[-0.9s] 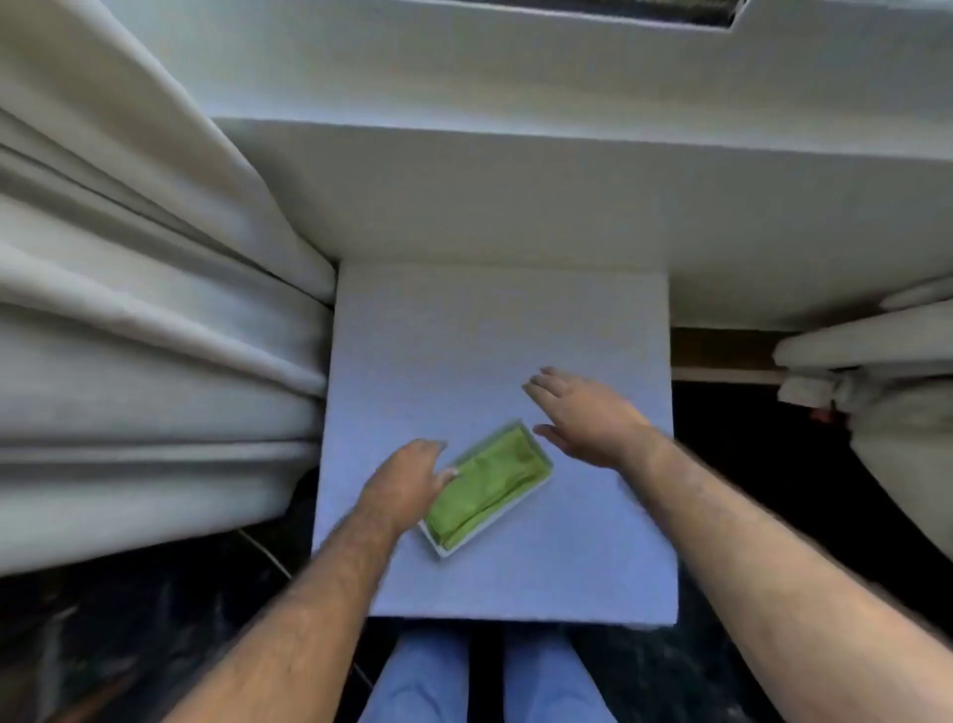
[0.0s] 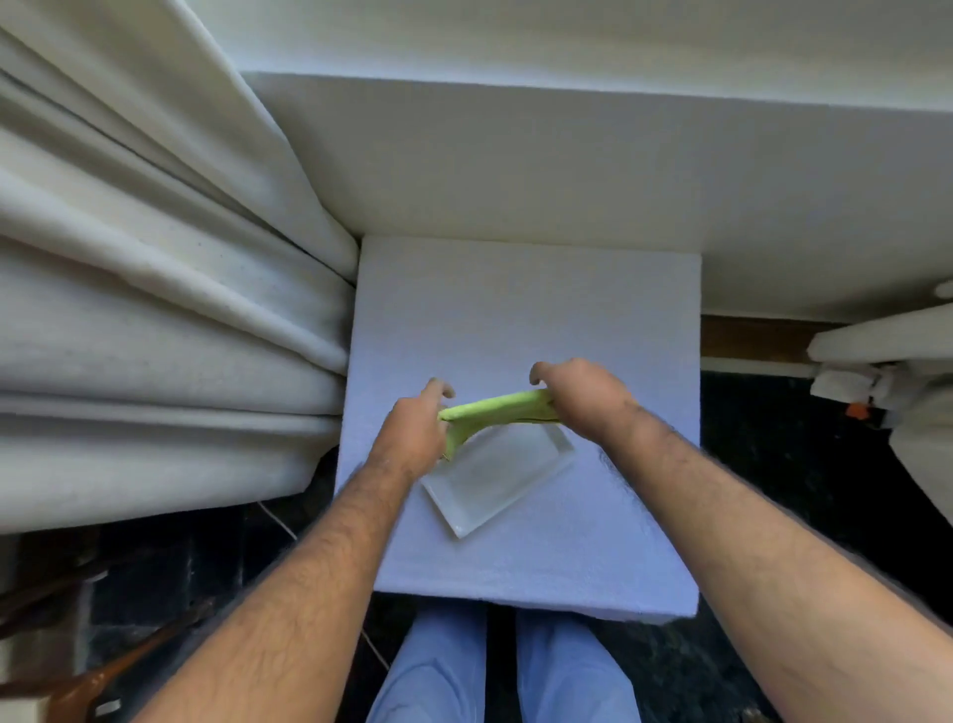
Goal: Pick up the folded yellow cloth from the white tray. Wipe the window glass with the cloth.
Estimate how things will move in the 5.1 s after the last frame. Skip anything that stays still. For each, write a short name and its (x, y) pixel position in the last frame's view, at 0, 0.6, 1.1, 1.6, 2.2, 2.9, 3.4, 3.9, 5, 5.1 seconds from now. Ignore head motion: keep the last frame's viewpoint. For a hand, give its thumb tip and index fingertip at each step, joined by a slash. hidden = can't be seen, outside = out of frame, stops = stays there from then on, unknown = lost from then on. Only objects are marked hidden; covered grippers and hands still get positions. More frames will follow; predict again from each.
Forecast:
folded yellow-green cloth: (497, 413) outside hidden hidden hidden hidden hidden hidden hidden hidden
left hand: (438, 423)/(450, 407) outside unknown
right hand: (567, 396)/(543, 385) outside unknown

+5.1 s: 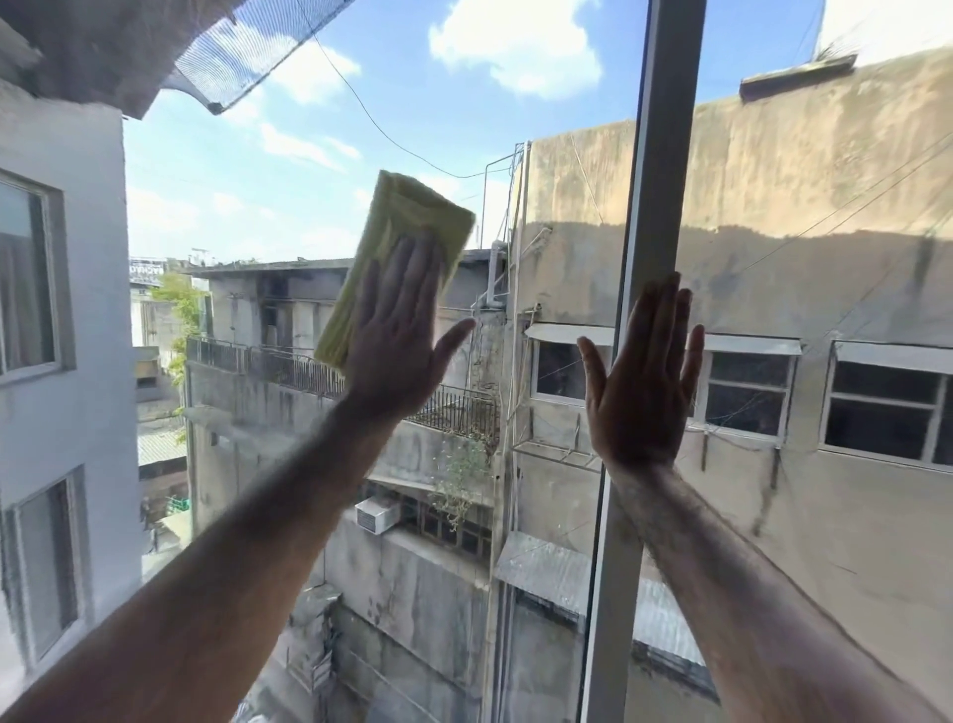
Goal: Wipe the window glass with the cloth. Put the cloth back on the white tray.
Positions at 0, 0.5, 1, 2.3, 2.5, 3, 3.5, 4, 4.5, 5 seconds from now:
folded yellow-green cloth: (395, 271) (332, 293) (370, 427) (315, 398) (289, 264) (464, 345) (460, 369) (456, 378) outside outside
left hand: (467, 318)/(428, 248) (408, 309)/(351, 253) (419, 498)/(412, 424) (375, 458)/(355, 386) (362, 280)/(307, 223) (458, 323)/(473, 298) (444, 293)/(455, 280) (384, 374)/(377, 382) outside outside
right hand: (590, 333)/(666, 285) (590, 335)/(667, 287) (598, 334)/(668, 288) (604, 333)/(668, 288) (603, 332)/(667, 288) (605, 333)/(667, 288) (594, 340)/(669, 289) (512, 404)/(519, 399) outside outside

